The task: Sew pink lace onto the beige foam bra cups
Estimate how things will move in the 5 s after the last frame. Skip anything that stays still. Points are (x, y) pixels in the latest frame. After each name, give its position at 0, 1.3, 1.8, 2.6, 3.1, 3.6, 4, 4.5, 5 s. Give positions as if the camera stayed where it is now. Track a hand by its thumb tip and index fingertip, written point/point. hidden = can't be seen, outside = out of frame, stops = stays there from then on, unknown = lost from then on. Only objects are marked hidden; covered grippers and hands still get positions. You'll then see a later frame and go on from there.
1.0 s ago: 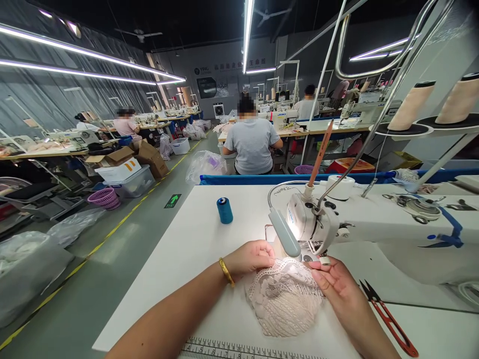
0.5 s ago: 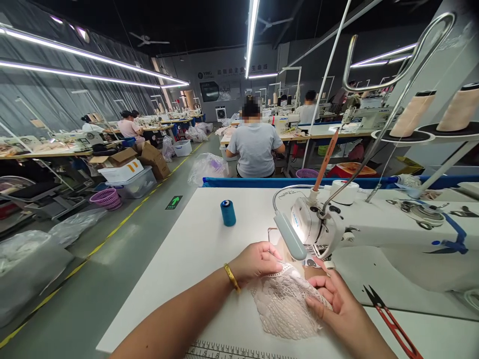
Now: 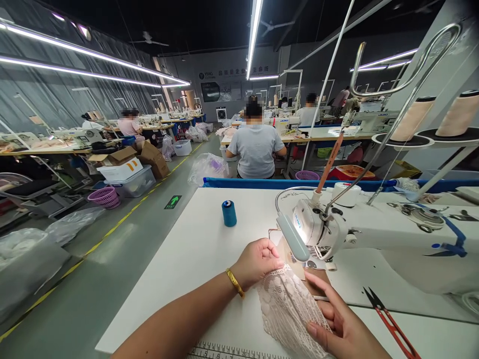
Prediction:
pale pink lace bra cup piece: (290, 309) (297, 305) (294, 297) stops
red-handled thread snips: (391, 325) (391, 325) (391, 325) (326, 298) (310, 289) stops
left hand: (286, 268)/(277, 259) (289, 281)/(286, 263) (291, 276)/(288, 272) (298, 279)/(292, 272) stops
right hand: (309, 313)/(306, 276) (315, 298)/(309, 274) unknown

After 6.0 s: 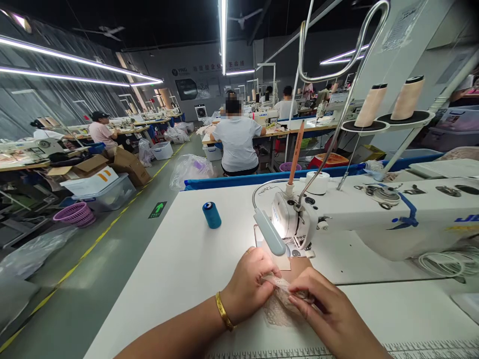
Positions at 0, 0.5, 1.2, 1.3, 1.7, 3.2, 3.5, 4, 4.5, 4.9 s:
pale pink lace bra cup piece: (281, 299) (287, 298) (295, 301) (292, 298) (293, 292) (286, 299) (290, 311) (276, 293) (269, 293) (259, 299)
red-handled thread snips: (303, 295) (317, 295) (337, 294) (338, 298) (333, 295) hidden hidden hidden hidden (320, 304)
left hand: (270, 279)/(278, 280) (273, 273)/(284, 274) (291, 288)/(286, 265) (288, 287)/(284, 267) (287, 295)/(289, 288) (287, 297)/(301, 312) (289, 293)/(289, 289) (268, 263)/(258, 289) (268, 275)/(257, 300) (273, 283)/(282, 289)
right hand: (297, 293)/(292, 296) (315, 304)/(305, 294) (314, 286)/(313, 300) (316, 287)/(315, 302) (309, 281)/(305, 282) unknown

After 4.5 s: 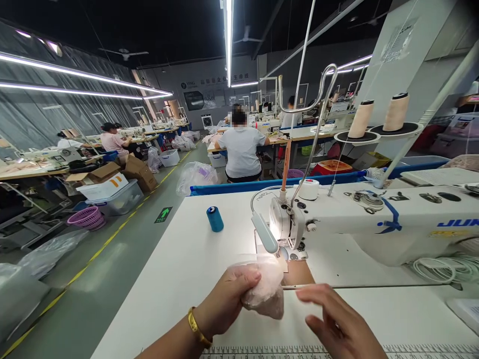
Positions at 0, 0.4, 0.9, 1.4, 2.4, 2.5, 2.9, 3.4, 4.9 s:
pale pink lace bra cup piece: (263, 287) (255, 292) (282, 313) (273, 301) (268, 299) (268, 298) (269, 298) (268, 298) (266, 291)
red-handled thread snips: hidden (310, 300) (309, 284) (304, 274) (302, 272) (302, 273) (303, 272) (301, 273) (286, 278)
left hand: (262, 270)/(253, 294) (267, 278)/(277, 285) (282, 298)/(297, 283) (279, 285)/(291, 268) (276, 283)/(285, 275) (277, 281)/(286, 273) (277, 280)/(283, 269) (278, 277)/(283, 266) (272, 266)/(276, 261)
right hand: (302, 307)/(295, 289) (288, 287)/(287, 295) (290, 271)/(287, 283) (285, 268)/(282, 263) (282, 264)/(283, 259) (282, 263)/(284, 259) (282, 263)/(284, 260) (282, 264)/(282, 259) (289, 283)/(282, 270)

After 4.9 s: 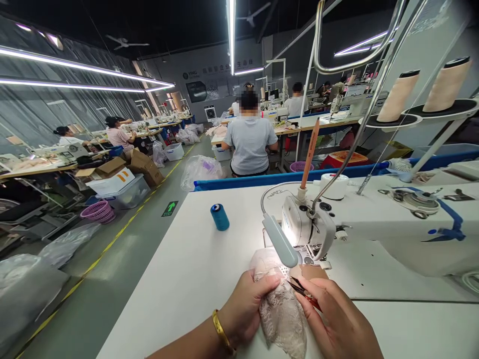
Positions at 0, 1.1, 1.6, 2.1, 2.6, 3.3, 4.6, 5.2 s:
pale pink lace bra cup piece: (281, 306) (279, 304) (279, 305) (280, 304) (280, 303) (280, 303) (278, 303) (267, 284)
red-handled thread snips: (304, 291) (302, 291) (302, 290) (302, 289) (302, 289) (302, 291) (312, 307) outside
left hand: (288, 278)/(291, 269) (285, 275)/(290, 271) (283, 275)/(290, 271) (289, 283)/(289, 271) (290, 281)/(289, 271) (289, 280)/(290, 271) (287, 280)/(289, 271) (267, 259)/(281, 266)
right hand: (308, 297)/(299, 280) (305, 295)/(297, 282) (304, 294)/(297, 280) (303, 293)/(297, 278) (303, 295)/(298, 281) (304, 294)/(298, 281) (297, 300)/(295, 283) (280, 326)/(266, 308)

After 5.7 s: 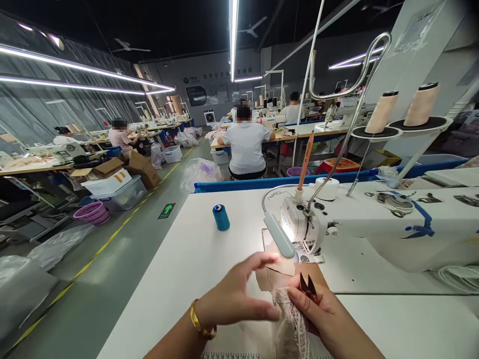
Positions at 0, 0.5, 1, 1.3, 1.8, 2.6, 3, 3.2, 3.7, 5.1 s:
pale pink lace bra cup piece: (290, 324) (278, 318) (279, 315) (279, 312) (279, 313) stops
red-handled thread snips: (309, 290) (307, 285) (307, 283) (309, 279) (308, 283) (305, 276) (306, 274) (306, 275) (309, 276) (306, 279)
left hand: (280, 304)/(277, 264) (283, 275)/(270, 287) (287, 276)/(274, 285) (285, 273)/(273, 282) (290, 282)/(279, 285) (291, 283)/(280, 288) (291, 283)/(282, 289) (290, 283)/(281, 289) (289, 281)/(279, 288) (288, 275)/(279, 287)
right hand: (290, 283)/(291, 303) (289, 280)/(292, 298) (291, 276)/(294, 295) (293, 272)/(295, 292) (290, 276)/(288, 286) (292, 272)/(295, 288) (293, 270)/(298, 287) (295, 270)/(298, 287) (297, 269)/(299, 285) (292, 272)/(294, 288)

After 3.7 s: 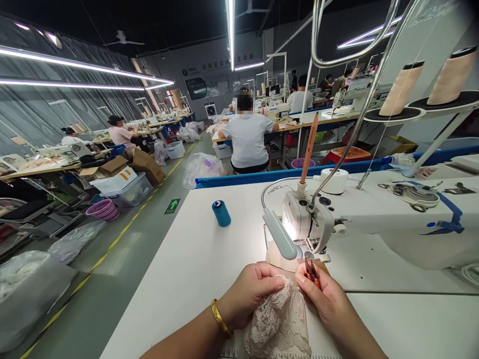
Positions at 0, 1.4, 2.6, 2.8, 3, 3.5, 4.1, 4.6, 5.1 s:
pale pink lace bra cup piece: (278, 319) (280, 318) (280, 319) (282, 321) (283, 322) (287, 325) stops
red-handled thread snips: (312, 275) (310, 278) (311, 285) (310, 284) (311, 288) (313, 293) (313, 300) (314, 299) (320, 291)
left hand: (290, 282)/(280, 288) (289, 276)/(280, 287) (292, 285)/(283, 286) (292, 287)/(286, 288) (291, 290)/(288, 289) (279, 292)/(281, 295) (277, 294)/(280, 300) stops
right hand: (299, 268)/(302, 285) (293, 271)/(297, 287) (293, 278)/(293, 288) (291, 279)/(289, 286) (289, 281)/(291, 289) (293, 284)/(295, 293) (292, 290)/(294, 300) (293, 288)/(293, 300) (300, 282)/(304, 297)

